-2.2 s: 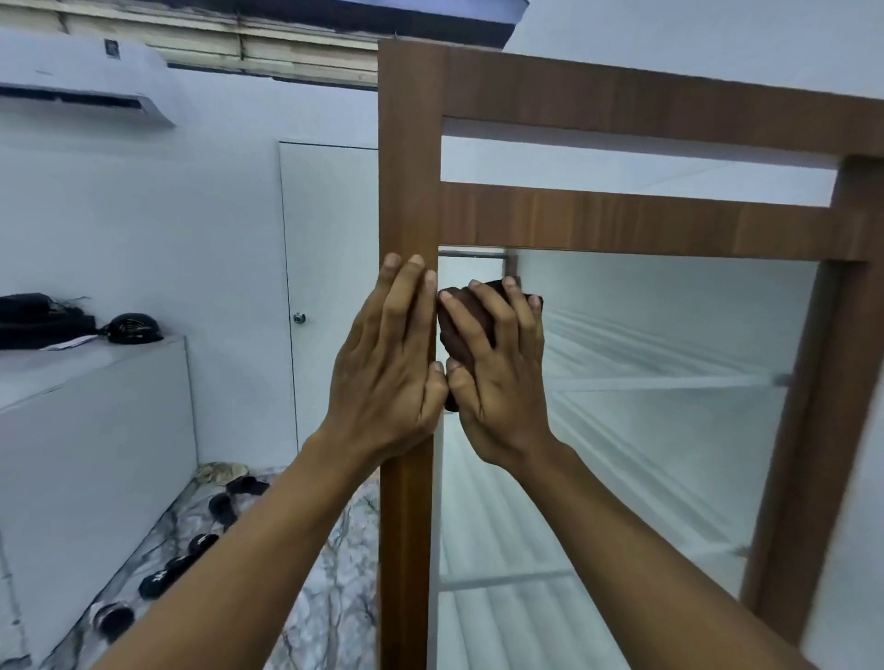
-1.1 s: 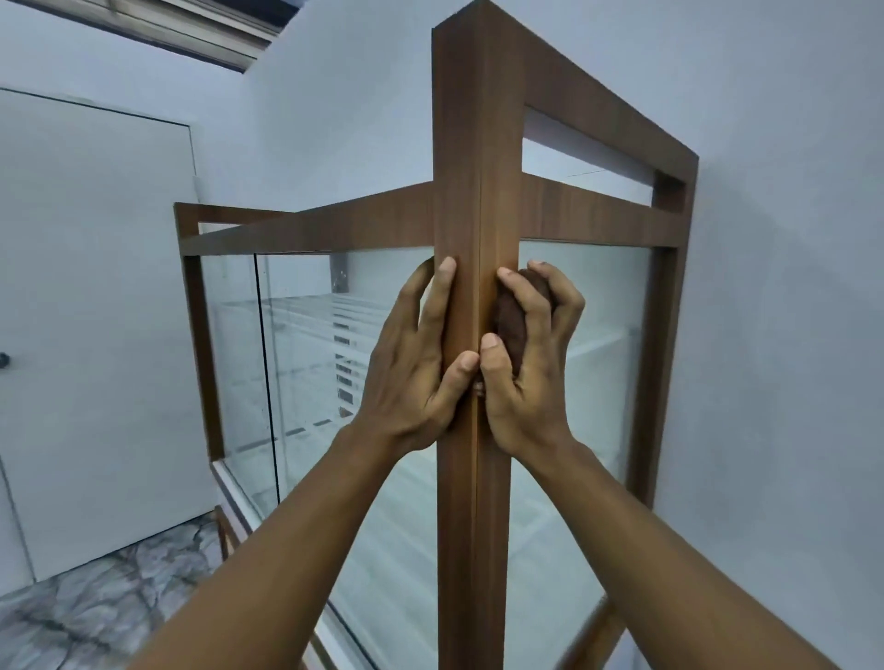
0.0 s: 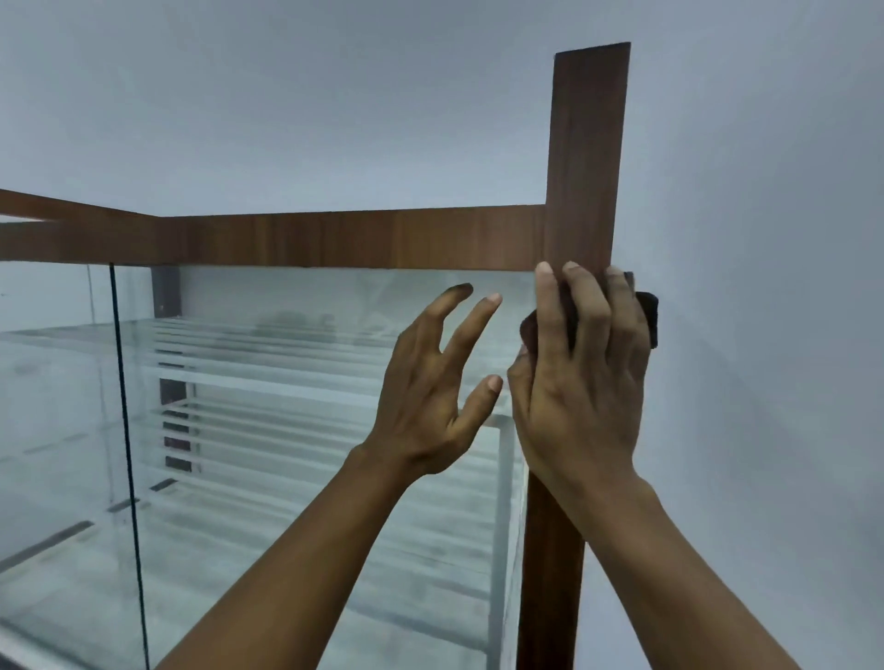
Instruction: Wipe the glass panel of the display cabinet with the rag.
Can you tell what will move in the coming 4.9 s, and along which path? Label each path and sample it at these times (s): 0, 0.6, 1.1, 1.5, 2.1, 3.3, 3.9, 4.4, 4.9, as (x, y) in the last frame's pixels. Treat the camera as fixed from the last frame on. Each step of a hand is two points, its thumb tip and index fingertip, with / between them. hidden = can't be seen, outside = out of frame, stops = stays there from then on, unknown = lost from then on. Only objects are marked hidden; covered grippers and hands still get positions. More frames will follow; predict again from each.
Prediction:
dark brown rag: (588, 321) (491, 334) (483, 347) (467, 343) (403, 339) (312, 331) (339, 346) (337, 334) (251, 321)
left hand: (492, 364)/(482, 291) (419, 369)/(415, 298) (359, 369)/(360, 306) (273, 360)/(284, 304) (256, 354)/(255, 300) (227, 355)/(223, 299) (204, 357)/(203, 305) (178, 346)/(178, 295) (143, 340)/(139, 291)
right hand: (523, 340)/(556, 266) (456, 354)/(459, 294) (434, 346)/(460, 302) (422, 340)/(473, 288) (350, 352)/(401, 294) (258, 354)/(292, 295) (310, 350)/(335, 308) (302, 334)/(325, 290) (228, 324)/(248, 283)

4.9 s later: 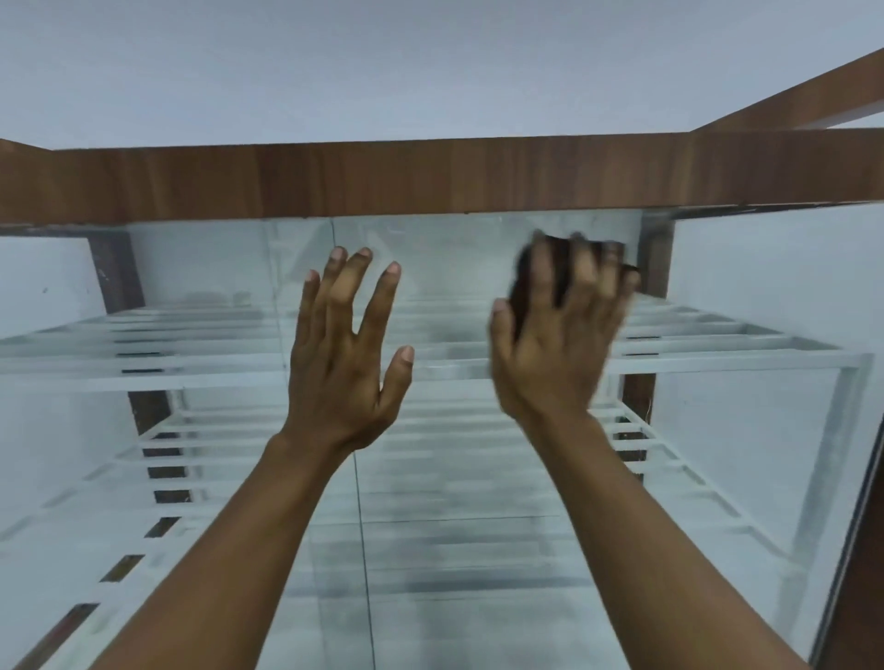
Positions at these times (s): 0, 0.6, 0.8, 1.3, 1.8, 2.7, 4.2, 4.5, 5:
dark brown rag: (566, 286) (444, 280) (427, 345) (455, 414) (506, 425) (636, 418) (743, 405) (796, 396) (763, 413)
left hand: (405, 331)/(383, 258) (350, 355)/(328, 284) (348, 369)/(323, 301) (351, 426)/(321, 361) (350, 446)/(331, 380) (407, 452)/(400, 396) (620, 439)/(609, 378) (628, 439)/(621, 378) (658, 446)/(655, 388)
right hand: (511, 294)/(552, 236) (395, 302)/(417, 237) (391, 373)/(397, 312) (427, 427)/(431, 371) (455, 432)/(474, 380) (566, 415)/(602, 364) (679, 420)/(712, 362) (717, 403)/(763, 348) (705, 430)/(739, 375)

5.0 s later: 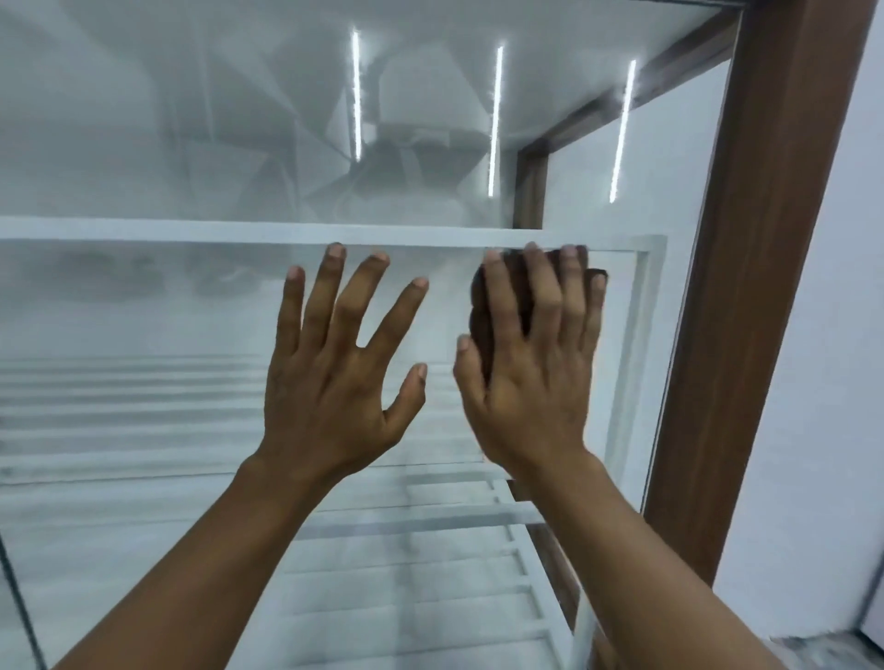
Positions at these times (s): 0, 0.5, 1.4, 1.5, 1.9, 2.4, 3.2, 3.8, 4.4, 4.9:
dark brown rag: (532, 301) (521, 298) (509, 489) (543, 532) (501, 560) (557, 591) (539, 635) (454, 666) (436, 599) (416, 552)
left hand: (414, 347)/(403, 268) (410, 346)/(403, 267) (432, 493)/(427, 427) (426, 506)/(421, 441) (410, 520)/(411, 462) (405, 568)/(406, 514) (404, 586)/(404, 539) (384, 631)/(389, 585) (332, 619)/(324, 566) (307, 576)/(299, 519)
right hand: (472, 327)/(504, 251) (471, 359)/(489, 287) (473, 516)/(480, 459) (519, 535)/(538, 483) (491, 573)/(503, 520) (517, 597)/(542, 547) (489, 642)/(520, 595) outside/(434, 634) (388, 636)/(395, 575) (396, 566)/(403, 502)

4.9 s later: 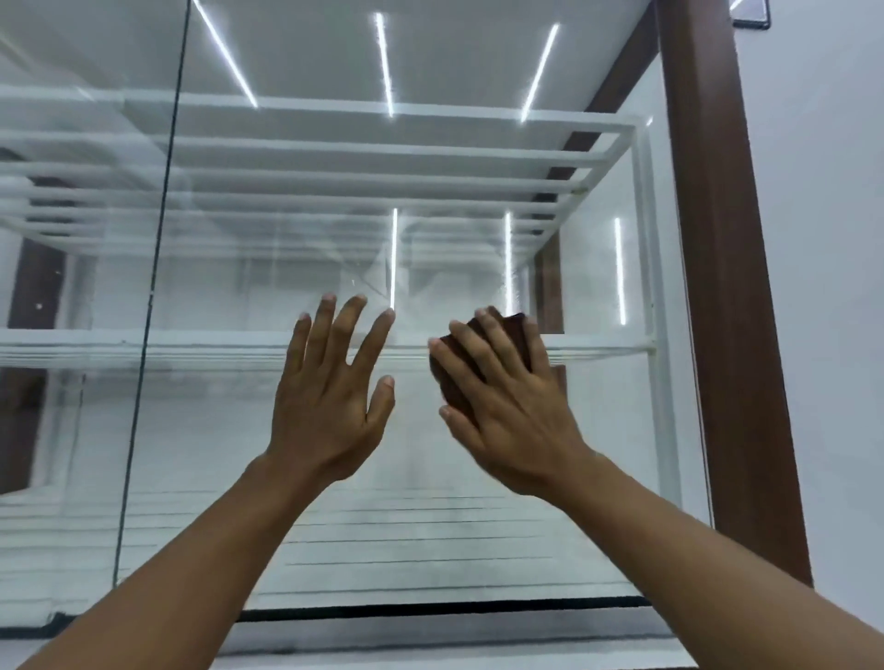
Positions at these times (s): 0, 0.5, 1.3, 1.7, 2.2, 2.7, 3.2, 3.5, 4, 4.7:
dark brown rag: (482, 361) (511, 303) (458, 291) (298, 335) (282, 314) (234, 206) (224, 368) (350, 436) (377, 493) (505, 506)
left hand: (382, 375)/(381, 312) (358, 357)/(364, 294) (254, 293)/(253, 231) (192, 324)/(189, 251) (154, 334)/(138, 265) (140, 327)/(136, 264) (153, 395)/(142, 321) (156, 494)/(150, 410) (146, 527)/(146, 442) (232, 543)/(224, 458)
right hand: (464, 372)/(469, 307) (465, 318)/(481, 267) (405, 318)/(423, 264) (260, 371)/(259, 308) (237, 326)/(260, 265) (197, 228)/(216, 172) (186, 428)/(196, 361) (298, 448)/(341, 386) (305, 537)/(322, 454) (450, 524)/(477, 450)

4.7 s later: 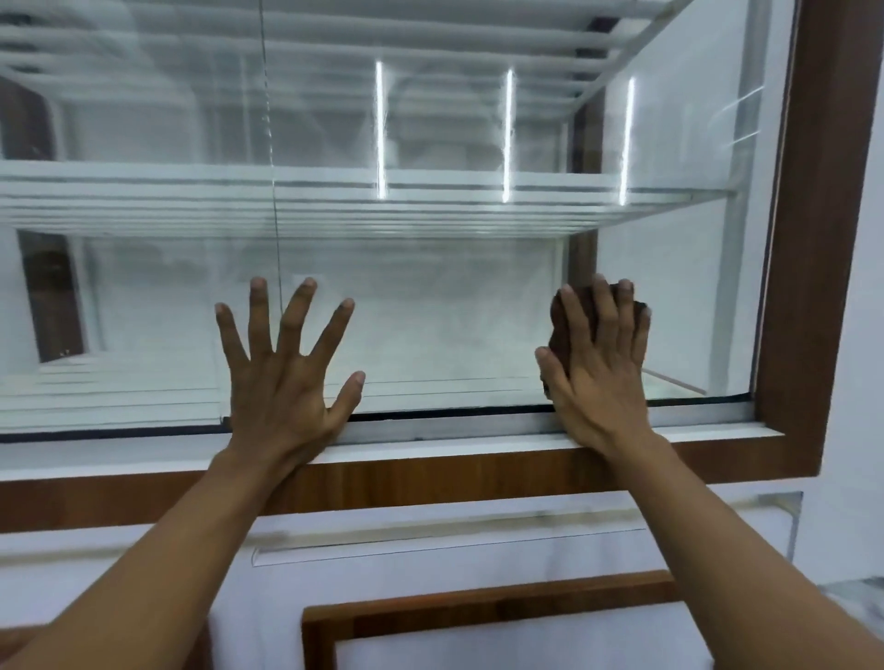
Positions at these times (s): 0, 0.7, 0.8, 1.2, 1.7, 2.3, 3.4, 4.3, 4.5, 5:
dark brown rag: (595, 329) (490, 345) (559, 348) (431, 305) outside outside outside outside outside outside
left hand: (362, 362)/(342, 292) (369, 366)/(348, 295) (365, 369)/(346, 297) (338, 315)/(327, 250) outside outside outside outside outside outside
right hand: (544, 346)/(568, 284) (474, 382)/(472, 318) (514, 378)/(523, 312) (403, 344)/(391, 280) outside outside outside outside outside outside

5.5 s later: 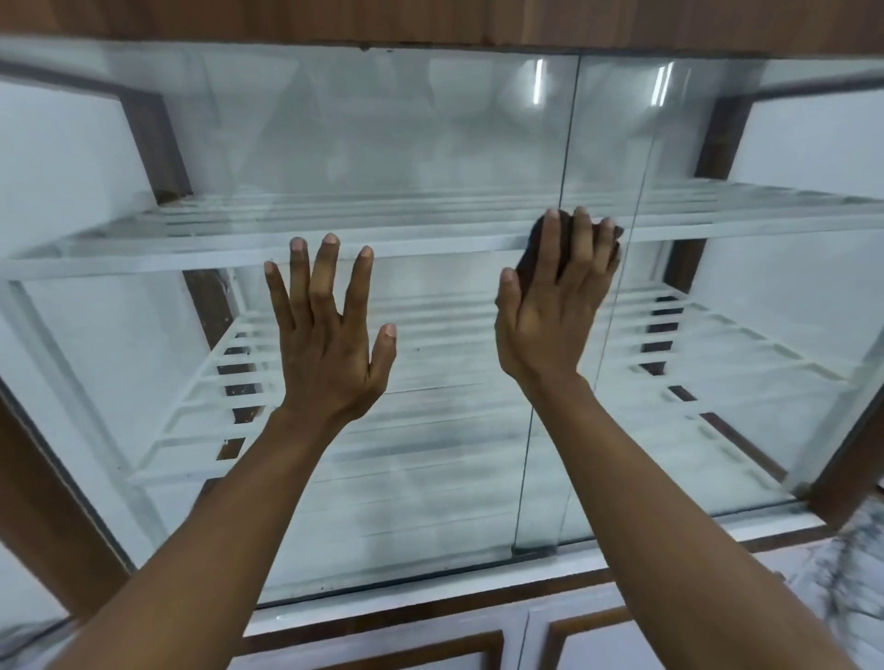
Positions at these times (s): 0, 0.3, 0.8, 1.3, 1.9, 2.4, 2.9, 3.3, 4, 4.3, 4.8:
dark brown rag: (566, 256) (517, 377) (519, 399) (550, 431) (471, 485) (449, 523) (514, 523) (446, 405) (382, 145) (298, 123) (196, 156)
left hand: (383, 310)/(358, 246) (385, 343)/(358, 285) (394, 397)/(374, 339) (405, 438)/(388, 386) (402, 499)/(393, 459) (397, 522)/(388, 489) (392, 529)/(383, 496) (362, 434)/(348, 389) (283, 216)/(262, 120) (218, 196)/(188, 94) (108, 197)/(58, 91)
right hand: (501, 262)/(538, 212) (475, 391)/(489, 345) (489, 396)/(508, 352) (517, 434)/(541, 397) (440, 498)/(452, 465) (435, 539)/(440, 512) (480, 525)/(496, 496) (416, 422)/(427, 379) (331, 168)/(346, 94) (245, 143)/(260, 71) (167, 203)/(157, 120)

